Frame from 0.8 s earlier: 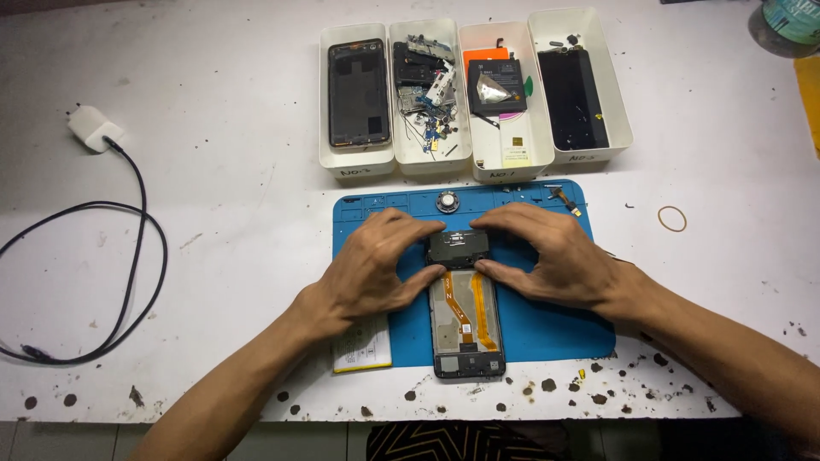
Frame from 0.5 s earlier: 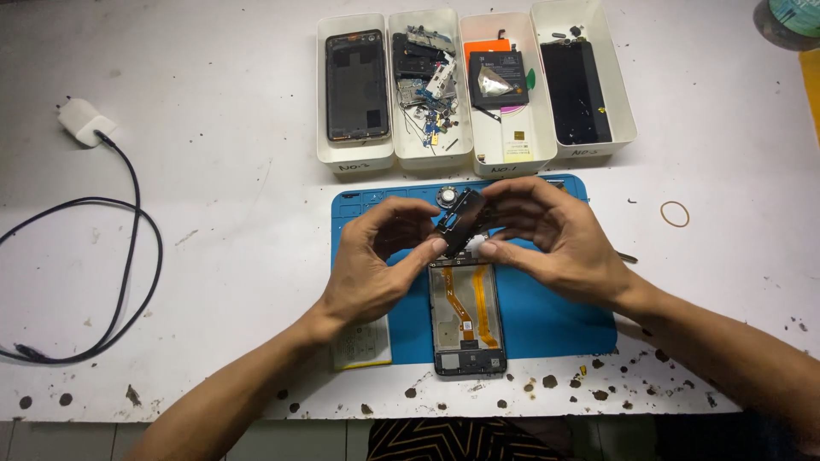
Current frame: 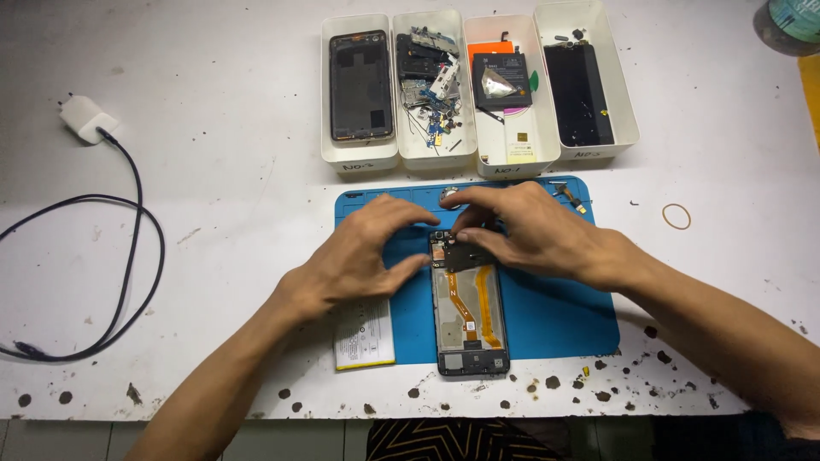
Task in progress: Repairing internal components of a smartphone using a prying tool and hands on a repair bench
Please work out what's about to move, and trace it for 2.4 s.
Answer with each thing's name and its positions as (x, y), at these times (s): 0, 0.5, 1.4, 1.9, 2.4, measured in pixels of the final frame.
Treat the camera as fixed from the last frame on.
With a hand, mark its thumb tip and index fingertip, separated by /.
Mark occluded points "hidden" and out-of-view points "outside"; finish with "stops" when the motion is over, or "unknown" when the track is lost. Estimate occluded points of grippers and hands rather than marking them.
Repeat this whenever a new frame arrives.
left hand: (425, 252)/(440, 216) (442, 274)/(440, 237) (438, 268)/(426, 250) (341, 165)/(330, 190) (326, 155)/(322, 180)
right hand: (466, 230)/(442, 201) (468, 247)/(456, 208) (481, 265)/(463, 227) unknown

